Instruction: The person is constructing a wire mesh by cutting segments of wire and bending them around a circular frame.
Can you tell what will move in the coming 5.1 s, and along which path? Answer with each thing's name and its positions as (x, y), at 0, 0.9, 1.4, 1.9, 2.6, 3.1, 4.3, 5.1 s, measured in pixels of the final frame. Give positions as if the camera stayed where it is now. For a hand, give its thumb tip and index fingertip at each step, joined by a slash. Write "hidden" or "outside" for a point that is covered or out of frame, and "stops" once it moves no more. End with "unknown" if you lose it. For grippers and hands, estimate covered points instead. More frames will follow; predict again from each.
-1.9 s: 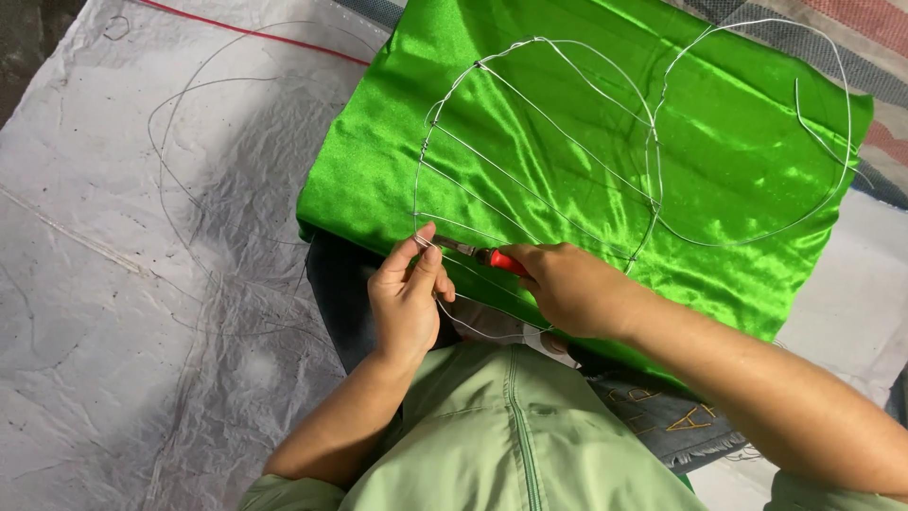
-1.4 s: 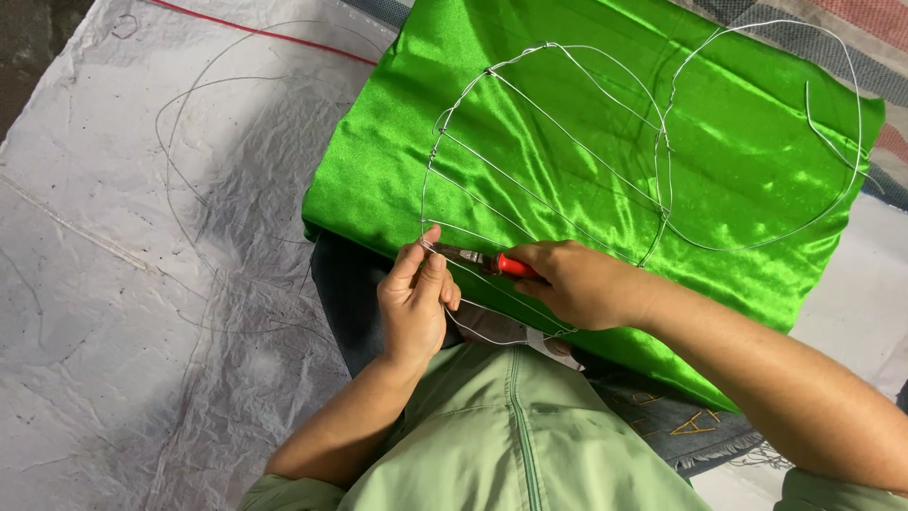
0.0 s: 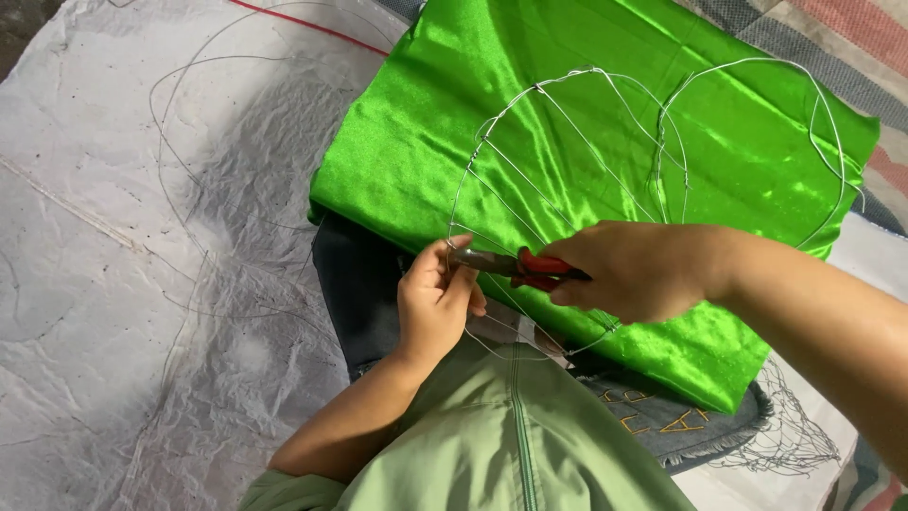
round wire frame with cross wires: (567, 210) (582, 242) (591, 263) (612, 285) (608, 280) (603, 284) (578, 270) (575, 262)
red-handled pliers: (528, 267) (549, 223) (554, 225) (555, 237) (573, 257) (567, 250) (766, 267) (643, 425)
left hand: (470, 263)/(469, 241) (488, 287)/(487, 290) (496, 296)/(504, 298) (500, 294)/(511, 293) (510, 298)/(520, 305) (522, 297)/(527, 299) (463, 245)/(478, 250) (431, 257)/(451, 263)
right hand: (559, 293)/(561, 295) (566, 226)/(532, 198) (570, 209)/(525, 211) (577, 208)/(515, 212) (588, 238)/(543, 231) (610, 229)/(587, 232) (768, 284)/(747, 251) (592, 427)/(606, 418)

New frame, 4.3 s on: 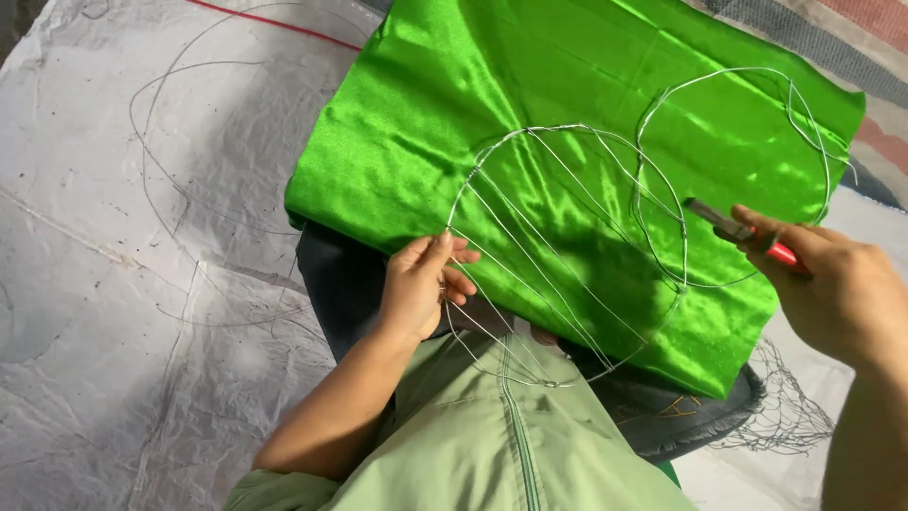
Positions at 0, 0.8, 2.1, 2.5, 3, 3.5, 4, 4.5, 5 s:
round wire frame with cross wires: (565, 255) (561, 248) (549, 223) (538, 214) (540, 212) (540, 203) (539, 211) (557, 202) (574, 201)
red-handled pliers: (758, 241) (639, 409) (692, 331) (654, 333) (682, 314) (675, 316) (674, 324) (676, 336) (689, 340)
left hand: (446, 237)/(462, 241) (410, 251)/(431, 257) (409, 274)/(411, 275) (407, 277)/(410, 276) (423, 300)/(417, 288) (630, 312)/(646, 294) (620, 302)/(631, 294) (642, 313)/(665, 283) (686, 316)/(675, 303)
right hand: (761, 259)/(738, 225) (589, 413)/(602, 403) (621, 345)/(643, 315) (602, 336)/(612, 325) (631, 312)/(646, 302) (622, 320)/(639, 305) (618, 324)/(642, 308) (620, 334)/(645, 319) (636, 327)/(645, 320)

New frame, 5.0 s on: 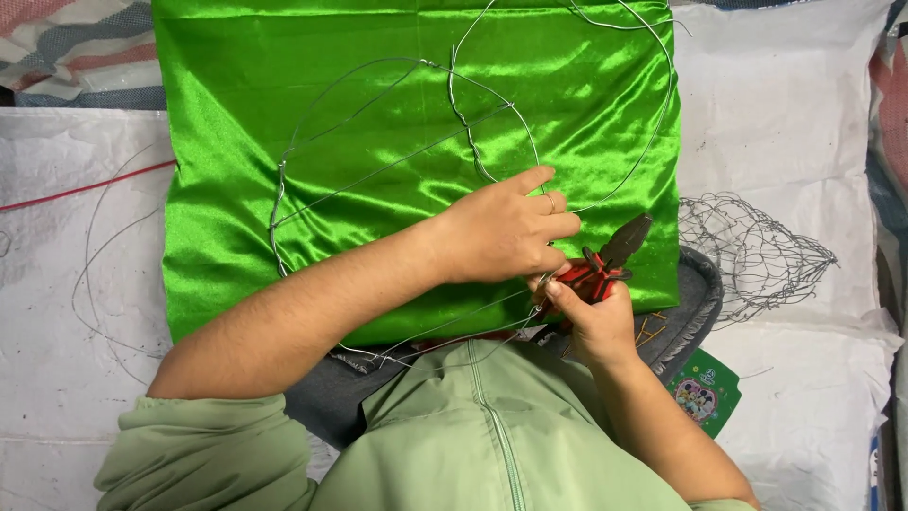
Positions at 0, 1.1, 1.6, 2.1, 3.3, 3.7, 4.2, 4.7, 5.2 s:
round wire frame with cross wires: (409, 207) (409, 224) (410, 224) (411, 222) (401, 228) (401, 194) (395, 192) (394, 196) (393, 199)
red-handled pliers: (599, 268) (601, 276) (594, 273) (596, 268) (585, 319) (595, 306) (575, 297) (573, 293) (572, 290)
left hand: (563, 258)/(547, 251) (558, 269)/(544, 258) (566, 283)/(545, 259) (528, 280)/(558, 239) (541, 255)/(543, 250) (539, 259)/(533, 240) (542, 247)/(532, 233) (547, 249)/(537, 233) (533, 261)/(531, 228)
right hand: (541, 284)/(552, 269) (540, 288)/(551, 281) (538, 285)/(551, 277) (542, 277)/(555, 263) (572, 332)/(562, 313) (571, 318)/(566, 303) (556, 317)/(578, 269) (550, 304)/(572, 266) (555, 295)/(575, 266)

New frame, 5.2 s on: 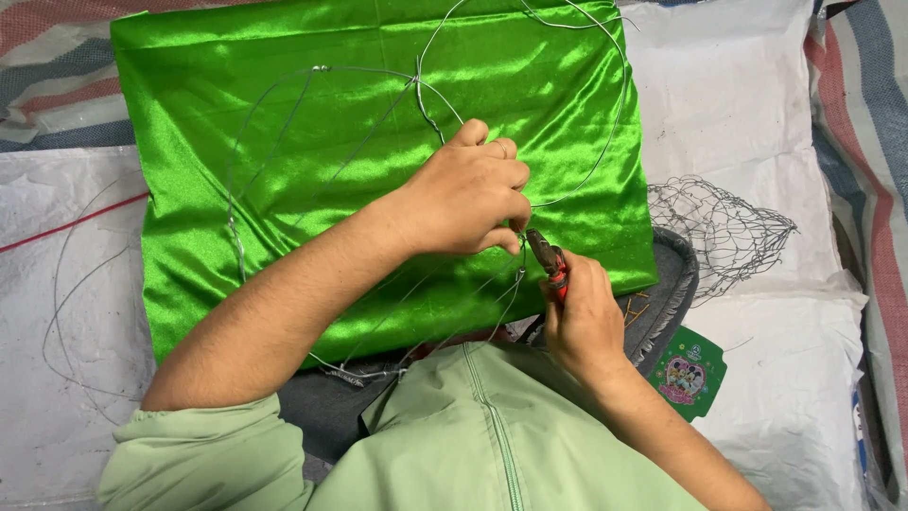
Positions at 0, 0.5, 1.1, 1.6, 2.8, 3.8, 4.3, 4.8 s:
round wire frame with cross wires: (372, 206) (378, 231) (391, 229) (401, 249) (390, 226) (387, 217) (388, 208) (387, 196)
red-handled pliers: (556, 275) (567, 273) (573, 296) (582, 323) (580, 242) (543, 286) (598, 250) (594, 215)
left hand: (514, 251)/(509, 219) (514, 266)/(508, 228) (516, 281)/(509, 252) (518, 318)/(529, 275) (508, 289)/(498, 236) (501, 275)/(492, 242) (507, 271)/(503, 230) (519, 233)/(515, 201)
right hand: (540, 283)/(556, 252) (555, 287)/(567, 257) (561, 307)/(560, 327) (589, 327)/(577, 353) (596, 230)/(578, 195) (540, 306)/(536, 295) (622, 268)/(617, 203) (615, 235)/(618, 179)

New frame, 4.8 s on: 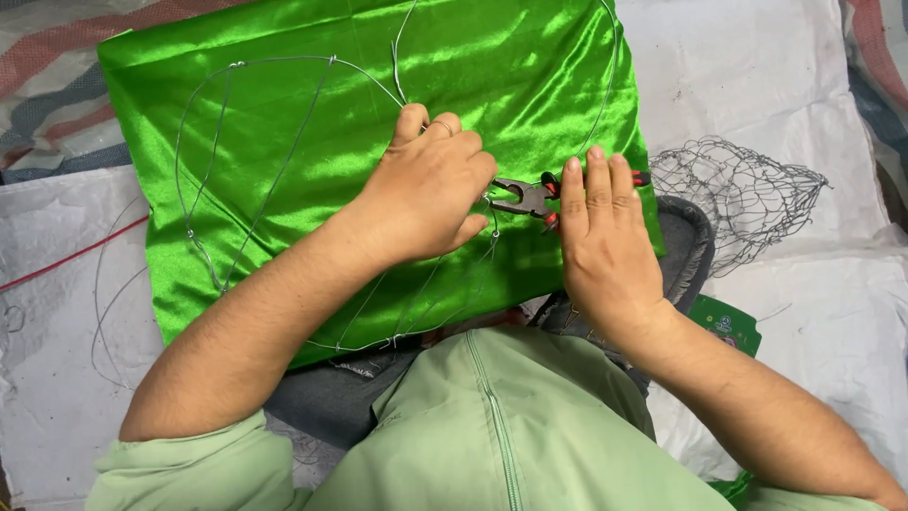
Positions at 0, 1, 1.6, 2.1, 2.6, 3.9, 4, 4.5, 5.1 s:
round wire frame with cross wires: (335, 202) (326, 203) (336, 203) (366, 234) (367, 212) (360, 194) (362, 194) (376, 191) (375, 192)
red-handled pliers: (553, 200) (513, 283) (513, 285) (513, 287) (535, 303) (533, 309) (537, 310) (548, 319) (534, 323)
left hand: (478, 226)/(465, 193) (487, 233)/(466, 204) (495, 213)/(471, 220) (502, 207)/(474, 215) (513, 228)/(491, 242) (492, 241)/(491, 236) (491, 247)/(490, 243) (489, 262)/(487, 260) (484, 241)/(483, 239)
right hand: (582, 219)/(571, 160) (517, 318)/(486, 286) (511, 314)/(488, 305) (513, 318)/(496, 316) (550, 332)/(525, 337) (563, 347)/(509, 331) (569, 349)/(511, 332) (572, 341)/(540, 349) (557, 345)/(512, 333)

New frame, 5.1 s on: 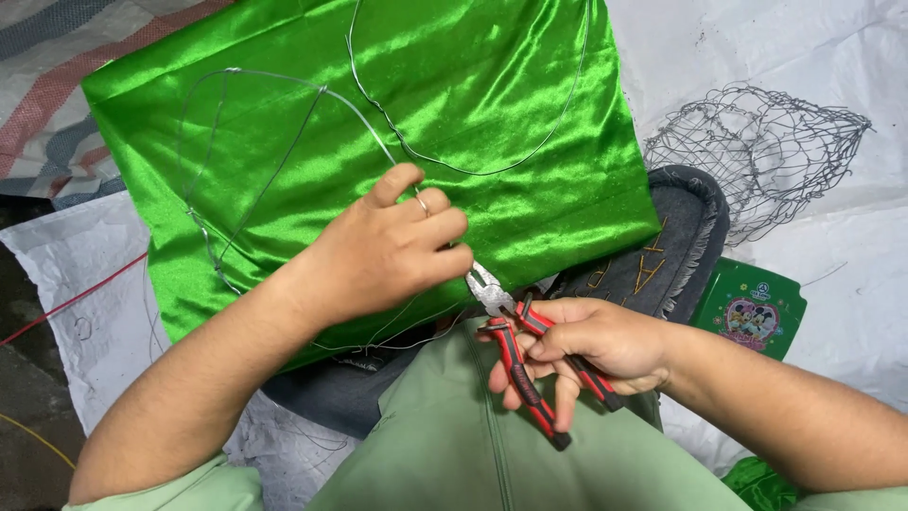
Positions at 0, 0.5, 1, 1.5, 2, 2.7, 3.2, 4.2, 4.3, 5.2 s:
round wire frame with cross wires: (324, 213) (343, 204) (337, 211) (369, 212) (353, 216) (352, 224) (349, 225) (350, 225) (351, 225) (350, 210)
red-handled pliers: (519, 329) (574, 150) (558, 159) stops
left hand: (449, 251)/(447, 250) (475, 191)/(463, 185) (457, 206)/(458, 167) (345, 376)/(340, 365) (361, 348)/(373, 332) (326, 348)/(347, 338) (434, 215)/(450, 213) (395, 237)/(387, 203) (391, 255)/(374, 211) (389, 351)/(386, 336)
right hand: (543, 352)/(498, 339) (605, 175)/(592, 127) (488, 212)/(481, 206) (502, 190)/(496, 189) (495, 190)/(491, 180) (496, 222)/(490, 218) (483, 243)/(476, 248) (485, 240)/(479, 240) (487, 237)/(481, 240) (485, 227)/(491, 215)

